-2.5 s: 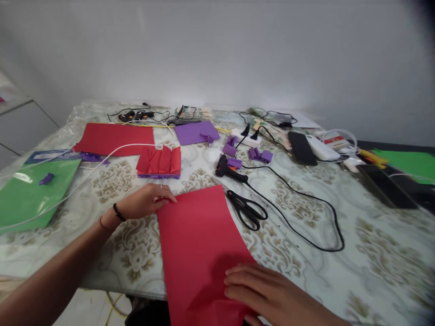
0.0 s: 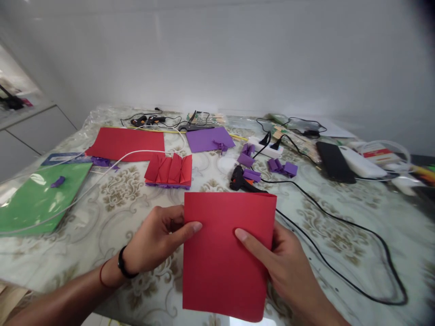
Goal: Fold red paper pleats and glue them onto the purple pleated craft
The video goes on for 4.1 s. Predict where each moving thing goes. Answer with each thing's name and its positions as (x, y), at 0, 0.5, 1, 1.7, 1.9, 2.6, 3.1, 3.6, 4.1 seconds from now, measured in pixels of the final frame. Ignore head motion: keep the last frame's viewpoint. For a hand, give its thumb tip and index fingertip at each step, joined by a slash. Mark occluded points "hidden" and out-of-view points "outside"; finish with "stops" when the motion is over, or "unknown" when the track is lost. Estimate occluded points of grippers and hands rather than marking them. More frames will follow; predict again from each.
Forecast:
red paper sheet: (226, 254) (225, 259) (224, 262) (223, 263) (222, 265) (224, 272) (223, 276) (215, 293) (201, 263)
left hand: (203, 223)/(209, 224) (193, 215)/(192, 198) (191, 215)/(193, 203) (192, 215)/(195, 207) (194, 217)/(200, 205) (195, 225)/(202, 213) (194, 225)/(203, 218) (200, 230)/(211, 225) (191, 231)/(203, 203)
right hand: (235, 225)/(236, 224) (232, 233)/(234, 231) (230, 232)/(232, 232) (228, 233)/(229, 232) (225, 234)/(223, 232) (244, 216)/(241, 230) (255, 212)/(250, 232) (231, 229)/(224, 233) (242, 218)/(236, 219)

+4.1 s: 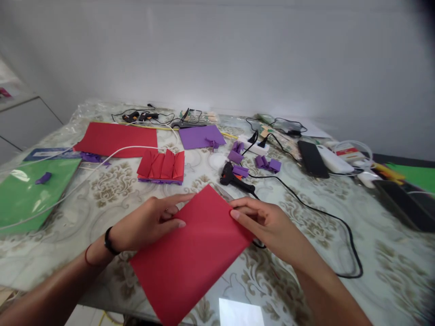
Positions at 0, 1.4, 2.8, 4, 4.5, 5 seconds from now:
red paper sheet: (192, 252) (224, 224) (202, 246) (199, 261) (197, 263) (202, 265)
left hand: (183, 223)/(195, 197) (177, 204)/(181, 188) (180, 215)/(201, 206) (184, 224)/(205, 215) (186, 227)/(207, 217) (186, 228)/(204, 217)
right hand: (230, 209)/(224, 211) (260, 197)/(264, 208) (231, 207)/(229, 222) (227, 218)/(219, 212) (225, 220)/(220, 219) (227, 219)/(220, 218)

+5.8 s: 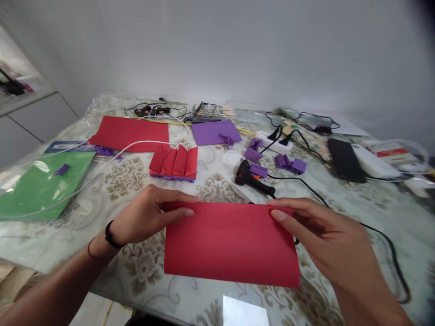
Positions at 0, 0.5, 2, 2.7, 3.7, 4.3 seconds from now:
red paper sheet: (231, 244) (227, 245) (208, 260) (216, 258) (214, 258) (224, 233)
left hand: (191, 209)/(200, 202) (189, 207)/(199, 204) (198, 217)/(219, 217) (199, 213)/(216, 212) (197, 214)/(219, 214) (191, 209)/(202, 201)
right hand: (270, 211)/(265, 206) (263, 213)/(257, 209) (238, 219)/(228, 214) (246, 212)/(244, 224) (247, 212)/(237, 202) (266, 203)/(261, 199)

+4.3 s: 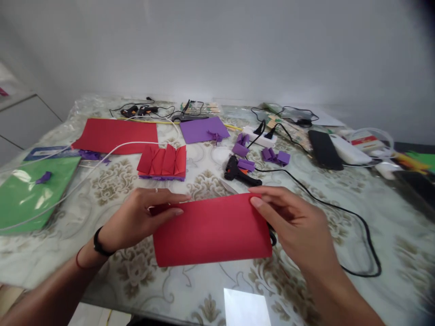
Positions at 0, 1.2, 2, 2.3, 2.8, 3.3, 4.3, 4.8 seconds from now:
red paper sheet: (212, 229) (203, 242) (195, 217) (192, 208) (194, 204) (195, 205) (195, 206) (194, 200)
left hand: (179, 208)/(190, 199) (187, 211)/(206, 203) (172, 193)/(186, 181) (169, 188)/(179, 171) (165, 185)/(173, 168) (167, 185)/(171, 168) (166, 185)/(171, 168) (165, 183)/(168, 166)
right hand: (251, 196)/(246, 193) (235, 202)/(230, 200) (234, 200)/(225, 208) (237, 196)/(225, 198) (238, 193)/(229, 205) (235, 195)/(224, 208) (221, 205)/(218, 224) (213, 211)/(205, 224)

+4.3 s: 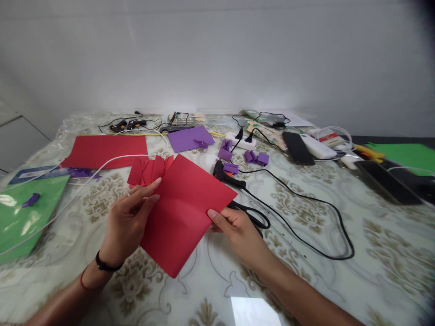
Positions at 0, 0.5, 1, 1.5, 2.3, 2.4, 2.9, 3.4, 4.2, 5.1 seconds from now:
red paper sheet: (184, 213) (183, 207) (183, 205) (187, 202) (183, 193) (180, 193) (180, 188) (181, 190) (193, 205) (194, 227)
left hand: (156, 196)/(160, 179) (155, 194)/(156, 178) (155, 192)/(150, 176) (165, 198)/(161, 197) (159, 193)/(155, 190) (159, 192)/(154, 190) (156, 190)/(152, 187) (158, 190)/(152, 186) (173, 204)/(172, 204) (179, 214)/(180, 223)
right hand: (207, 210)/(207, 228) (200, 216)/(195, 230) (197, 217)/(200, 235) (210, 206)/(213, 220) (203, 215)/(212, 229) (201, 217)/(213, 230) (203, 217)/(212, 228) (207, 214)/(212, 229) (216, 203)/(216, 220) (220, 199)/(227, 218)

